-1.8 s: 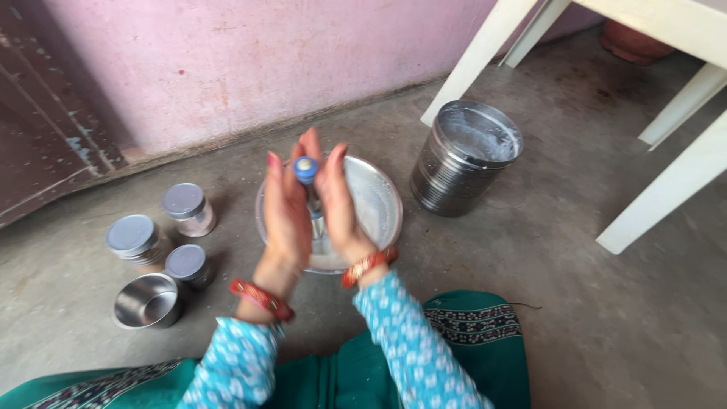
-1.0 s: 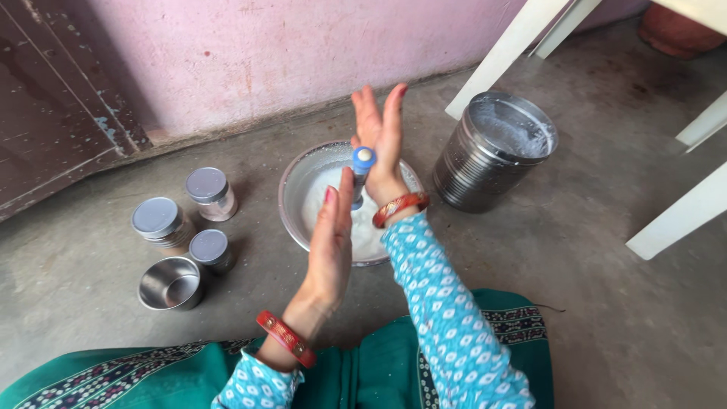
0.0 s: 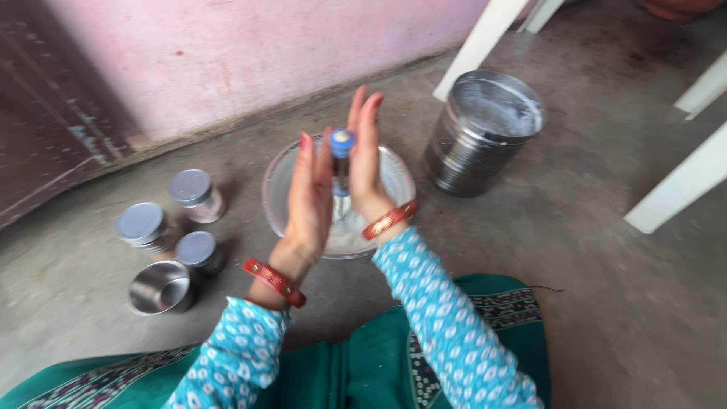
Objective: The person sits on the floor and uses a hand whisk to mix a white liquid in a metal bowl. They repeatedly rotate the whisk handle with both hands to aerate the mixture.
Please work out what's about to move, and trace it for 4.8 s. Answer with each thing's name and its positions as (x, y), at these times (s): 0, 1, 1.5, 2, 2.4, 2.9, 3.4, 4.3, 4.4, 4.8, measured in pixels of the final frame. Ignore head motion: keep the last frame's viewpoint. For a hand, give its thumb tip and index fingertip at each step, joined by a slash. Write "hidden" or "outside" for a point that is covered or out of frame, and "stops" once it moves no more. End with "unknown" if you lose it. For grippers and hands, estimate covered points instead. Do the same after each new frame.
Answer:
steel hand whisk with blue-capped handle: (341, 180) (350, 182) (333, 187) (347, 186) (359, 177) (360, 176) (351, 175) (349, 173) (349, 178) (342, 189)
left hand: (299, 141)/(336, 131) (316, 150)/(340, 137) (293, 121)/(320, 119) (323, 152)/(345, 136) (334, 125)/(355, 114) (339, 128)/(361, 119) (321, 110)/(342, 105) (331, 159)/(329, 136) (329, 147)/(329, 127) (306, 96)/(305, 88)
right hand: (380, 105)/(358, 89) (390, 107)/(358, 92) (379, 139)/(336, 126) (395, 92)/(359, 84) (412, 98)/(366, 83) (409, 88)/(370, 67) (389, 101)/(363, 75) (390, 69)/(371, 51) (390, 76)/(366, 58) (378, 153)/(351, 124)

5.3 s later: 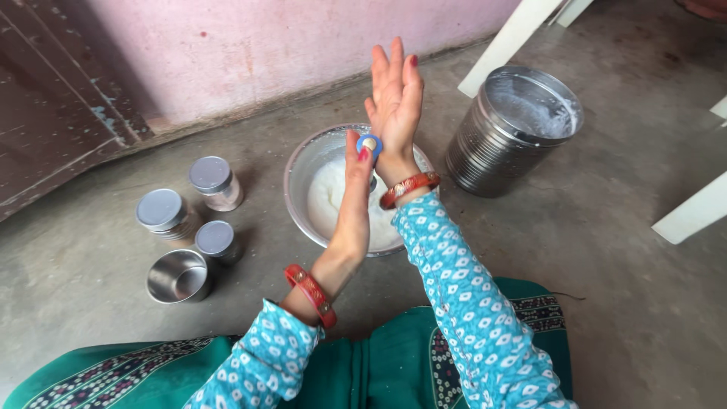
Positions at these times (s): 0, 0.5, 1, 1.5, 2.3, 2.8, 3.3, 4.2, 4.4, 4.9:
steel hand whisk with blue-capped handle: (370, 175) (366, 184) (379, 182) (376, 184) (374, 181) (373, 188) (386, 178) (376, 173) (371, 179) (365, 183)
left hand: (360, 157)/(350, 132) (333, 99)/(341, 87) (370, 149)/(355, 120) (351, 113)/(322, 85) (364, 182)/(351, 152) (335, 93)/(322, 79) (384, 179)/(361, 143) (355, 156)/(356, 130) (354, 159)/(352, 133) (333, 98)/(327, 79)
right hand: (418, 67)/(394, 39) (409, 124)/(370, 95) (434, 66)/(388, 47) (434, 120)/(386, 95) (431, 77)/(397, 49) (422, 161)/(388, 127) (438, 77)/(401, 47) (425, 75)/(410, 48) (423, 78)/(402, 56) (406, 144)/(385, 114)

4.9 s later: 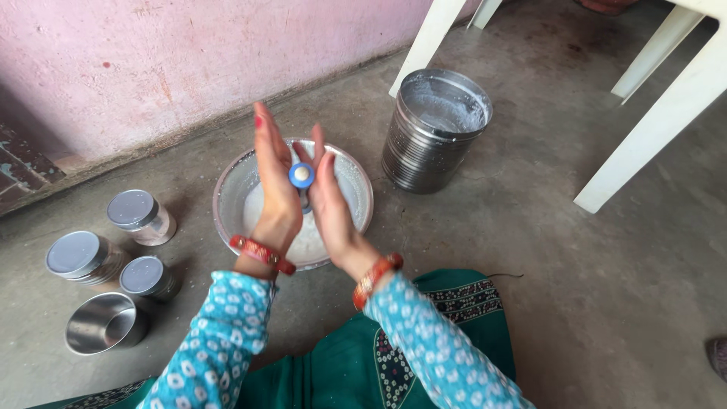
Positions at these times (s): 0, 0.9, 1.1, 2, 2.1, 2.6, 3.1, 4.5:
steel hand whisk with blue-capped handle: (304, 199) (301, 194) (300, 186) (308, 190) (317, 187) (312, 194) (304, 186) (297, 186)
left hand: (257, 119)/(255, 100) (248, 105)/(245, 85) (257, 120)/(258, 97) (262, 109)/(265, 89) (276, 127)/(282, 106) (281, 159)/(296, 140) (259, 127)/(266, 111) (298, 156)/(291, 131)
right hand: (334, 157)/(316, 129) (328, 158)/(313, 134) (327, 131)/(319, 104) (334, 155)/(318, 132) (349, 133)/(331, 115) (347, 110)/(319, 89) (338, 125)/(316, 109) (367, 223)/(389, 180)

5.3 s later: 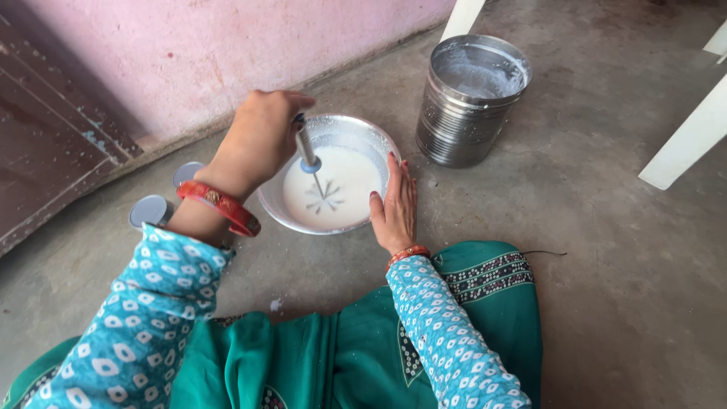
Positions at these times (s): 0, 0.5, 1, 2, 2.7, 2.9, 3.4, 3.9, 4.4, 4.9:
steel hand whisk with blue-capped handle: (307, 153) (315, 154) (324, 155) (301, 144) (335, 170) (335, 151) (314, 169) (301, 159) (334, 153) (338, 160)
left hand: (297, 119)/(312, 100) (324, 122)/(312, 106) (320, 142)/(332, 135) (277, 140)/(294, 132) (328, 154)/(328, 144) (331, 144)/(325, 135) (307, 144)/(302, 136) (296, 150)/(286, 134) (325, 147)/(320, 139) (337, 147)/(334, 123)

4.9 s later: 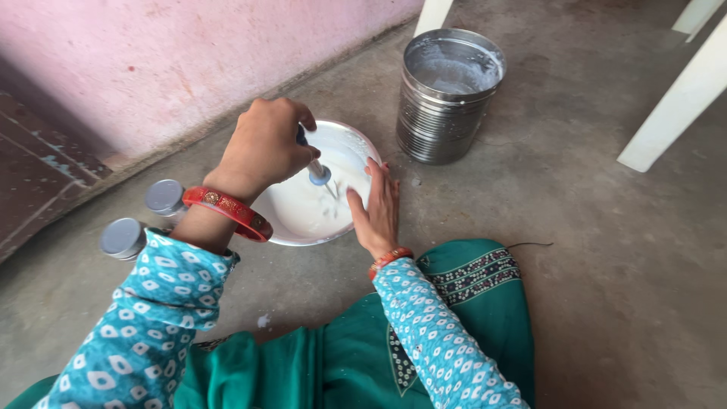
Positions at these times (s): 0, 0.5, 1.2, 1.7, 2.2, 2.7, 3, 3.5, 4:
steel hand whisk with blue-capped handle: (315, 167) (327, 151) (273, 155) (312, 141) (269, 164) (312, 150) (318, 146) (274, 157) (307, 144)
left hand: (313, 154)/(308, 129) (330, 137)/(327, 116) (204, 78)/(224, 67) (286, 141)/(287, 116) (214, 100)/(230, 92) (284, 147)/(292, 119) (293, 150)/(297, 124) (218, 104)/(234, 90) (276, 147)/(287, 117)
right hand: (349, 190)/(370, 155) (356, 74)/(328, 55) (268, 162)/(279, 128) (339, 52)/(326, 47) (278, 148)/(277, 123) (323, 66)/(324, 48) (336, 68)/(321, 57) (275, 164)/(297, 131) (327, 70)/(314, 64)

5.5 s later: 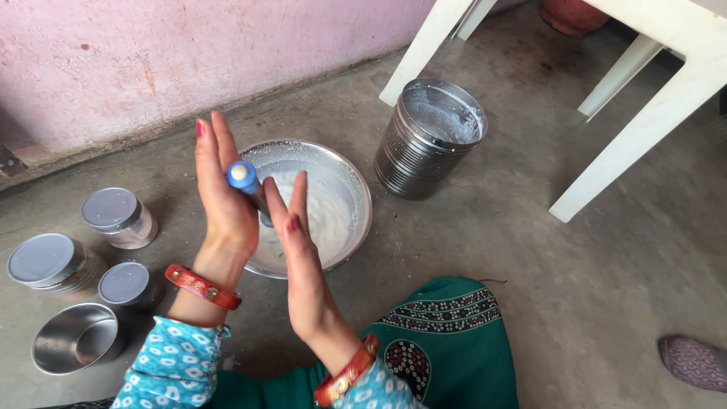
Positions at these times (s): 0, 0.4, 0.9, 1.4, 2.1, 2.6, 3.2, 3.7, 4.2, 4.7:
steel hand whisk with blue-capped handle: (258, 201) (316, 180) (284, 198) (314, 179) (259, 202) (327, 191) (314, 185) (338, 197) (317, 208) (320, 200)
left hand: (195, 133)/(209, 114) (296, 184)/(297, 156) (241, 156)/(262, 129) (295, 187)/(297, 155) (208, 156)/(226, 127) (352, 223)/(323, 174) (309, 209)/(298, 172) (358, 219)/(328, 171) (330, 203)/(305, 167) (336, 201)/(304, 161)
right hand: (297, 220)/(302, 175) (351, 109)/(338, 91) (339, 152)/(297, 122) (361, 111)/(328, 92) (327, 194)/(284, 155) (400, 109)/(360, 86) (365, 105)/(325, 93) (411, 129)/(353, 108) (377, 144)/(324, 127) (382, 128)/(326, 114)

